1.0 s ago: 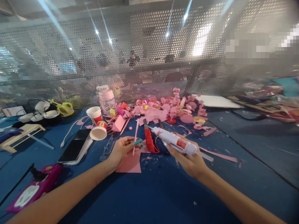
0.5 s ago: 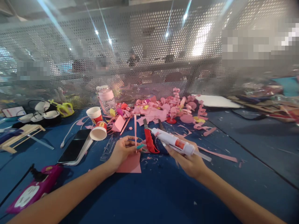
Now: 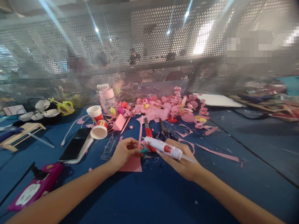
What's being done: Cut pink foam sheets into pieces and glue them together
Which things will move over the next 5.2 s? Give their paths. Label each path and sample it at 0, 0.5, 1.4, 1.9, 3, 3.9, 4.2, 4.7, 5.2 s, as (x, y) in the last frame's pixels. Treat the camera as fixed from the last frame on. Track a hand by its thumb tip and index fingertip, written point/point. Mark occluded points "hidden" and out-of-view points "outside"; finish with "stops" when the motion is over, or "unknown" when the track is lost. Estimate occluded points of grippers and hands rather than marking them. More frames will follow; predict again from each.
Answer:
white hot glue gun: (164, 147) (163, 147) (165, 148) (164, 149) (166, 147) (169, 144) (171, 141) (180, 132) (172, 136)
pink foam strip with teal piece: (140, 138) (140, 138) (140, 138) (141, 138) (142, 139) (144, 139) (147, 141) (141, 137) (143, 136)
left hand: (144, 150)/(141, 147) (145, 151)/(140, 147) (145, 149)/(140, 146) (145, 149)/(140, 146) (145, 151)/(142, 148) (146, 153)/(143, 148) (146, 155)/(145, 152) (145, 149)/(144, 145) (145, 151)/(144, 148)
right hand: (162, 151)/(167, 157) (161, 151)/(169, 158) (164, 151)/(170, 157) (163, 152)/(170, 158) (166, 150)/(167, 153) (168, 147)/(170, 151) (168, 144)/(171, 147) (186, 138)/(189, 134) (166, 140)/(172, 140)

